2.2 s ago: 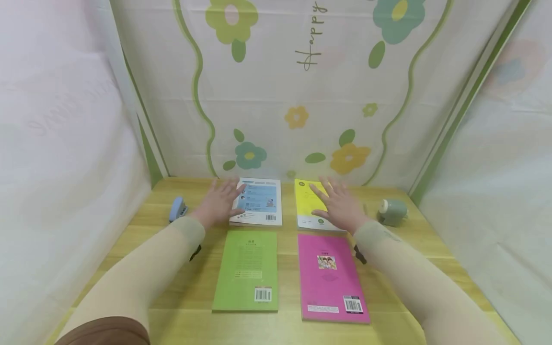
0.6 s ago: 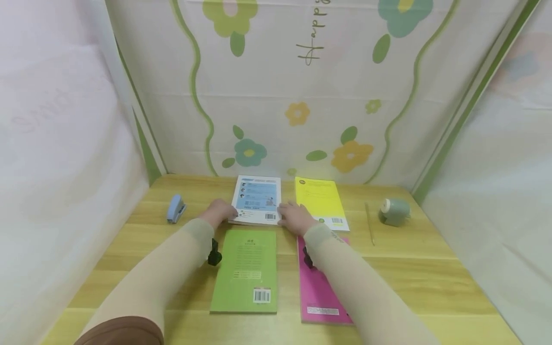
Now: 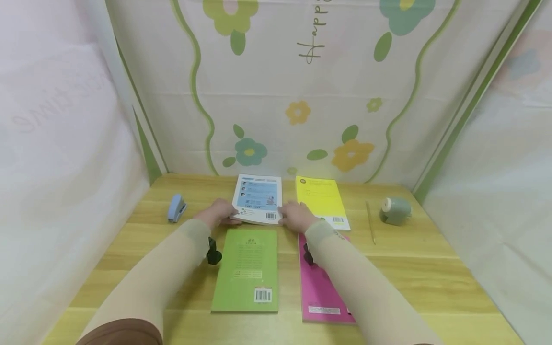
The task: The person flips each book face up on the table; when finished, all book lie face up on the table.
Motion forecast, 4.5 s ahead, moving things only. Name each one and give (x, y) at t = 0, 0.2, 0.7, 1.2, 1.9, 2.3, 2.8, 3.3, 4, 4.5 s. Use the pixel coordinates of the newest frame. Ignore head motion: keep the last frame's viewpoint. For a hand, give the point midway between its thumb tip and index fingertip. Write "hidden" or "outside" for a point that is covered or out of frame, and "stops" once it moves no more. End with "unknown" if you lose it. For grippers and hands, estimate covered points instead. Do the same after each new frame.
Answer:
white illustrated book: (257, 199) (256, 197) (255, 190) (264, 194) (272, 198) (281, 193) (285, 188) (286, 187) (291, 178) (293, 177)
left hand: (233, 212) (233, 208) (230, 201) (234, 203) (240, 205) (241, 200) (244, 199) (250, 196) (262, 195) (276, 200)
right hand: (277, 216) (276, 217) (276, 208) (287, 197) (301, 189) (308, 182) (314, 179) (314, 178) (318, 172) (319, 170)

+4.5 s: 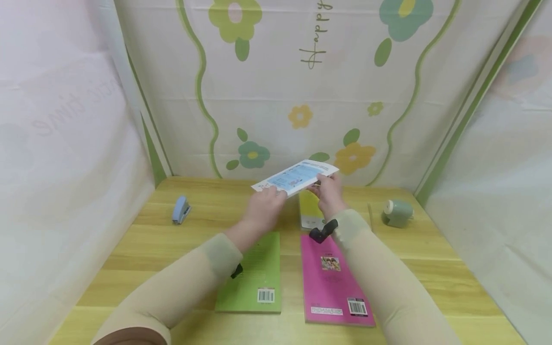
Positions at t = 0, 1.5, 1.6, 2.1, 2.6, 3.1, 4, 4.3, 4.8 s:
white illustrated book: (295, 178) (283, 179) (281, 178) (271, 179) (259, 180) (258, 187) (261, 196) stops
left hand: (278, 201) (251, 182) (247, 182) (238, 189) (231, 194) (231, 200) (234, 208) (233, 211) (230, 215)
right hand: (321, 172) (317, 177) (317, 178) (295, 190) (281, 201) (280, 206) (282, 209) (281, 211) (282, 214)

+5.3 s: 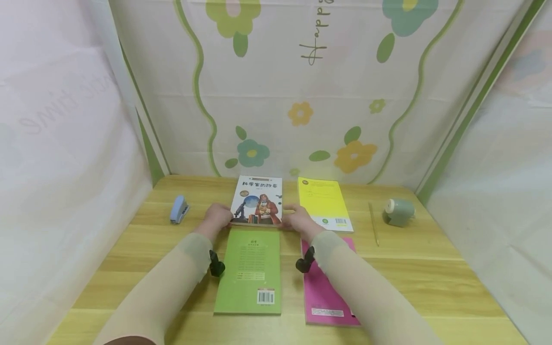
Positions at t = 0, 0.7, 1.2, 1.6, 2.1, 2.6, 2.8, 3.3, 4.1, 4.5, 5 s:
left hand: (229, 217) (254, 205) (288, 220) (301, 218) (301, 219) (308, 222) (305, 222) (308, 216) (302, 213) (297, 213) (297, 214)
right hand: (283, 214) (335, 196) (348, 215) (345, 217) (344, 218) (344, 217) (344, 217) (344, 219) (348, 214) (355, 206) (369, 196)

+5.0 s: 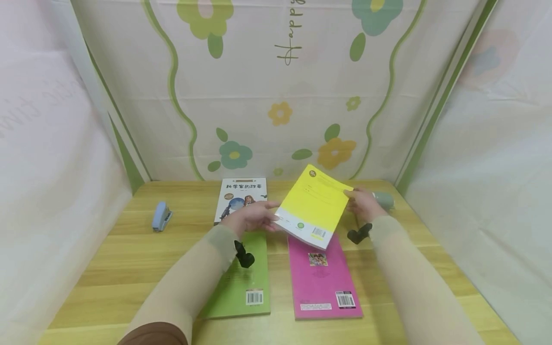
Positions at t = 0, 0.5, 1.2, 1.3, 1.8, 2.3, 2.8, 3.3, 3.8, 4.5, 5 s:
yellow book: (314, 206) (312, 205) (314, 201) (314, 200) (311, 196) (312, 190) (313, 194) (313, 194) (308, 195) stops
left hand: (281, 212) (278, 212) (275, 211) (277, 212) (274, 208) (278, 206) (289, 198) (285, 201) (277, 195) (270, 191) (269, 189)
right hand: (351, 191) (349, 187) (354, 181) (352, 181) (347, 179) (350, 173) (348, 171) (348, 168) (338, 163) (337, 182) (338, 188)

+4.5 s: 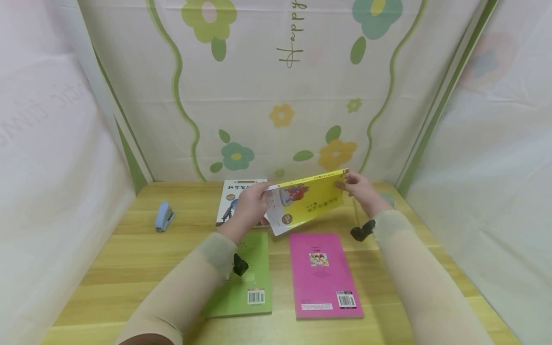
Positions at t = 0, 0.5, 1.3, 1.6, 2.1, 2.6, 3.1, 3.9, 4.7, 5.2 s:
yellow book: (305, 200) (306, 197) (298, 181) (299, 183) (297, 184) (299, 188) (303, 192) (306, 198) stops
left hand: (272, 191) (270, 190) (263, 193) (264, 196) (267, 200) (274, 204) (282, 213) (286, 224) (288, 225) (283, 227)
right hand: (338, 183) (338, 189) (315, 199) (312, 203) (308, 207) (314, 207) (322, 208) (327, 213) (331, 219) (334, 219)

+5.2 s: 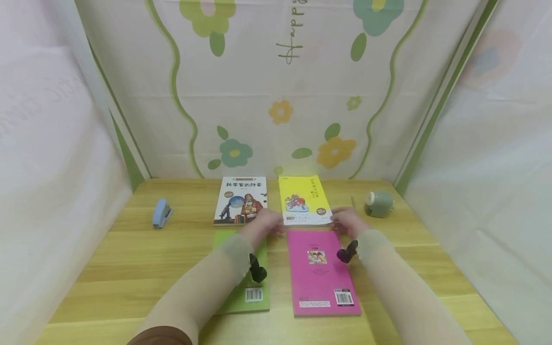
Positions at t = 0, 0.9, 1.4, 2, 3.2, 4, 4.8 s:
green book: (244, 281) (244, 281) (244, 281) (233, 275) (235, 270) (231, 269) (238, 258)
left hand: (281, 225) (204, 237) (201, 269) (207, 266) (211, 273) (205, 284) (212, 269)
right hand: (332, 217) (282, 223) (256, 247) (255, 247) (253, 247) (255, 246) (266, 225)

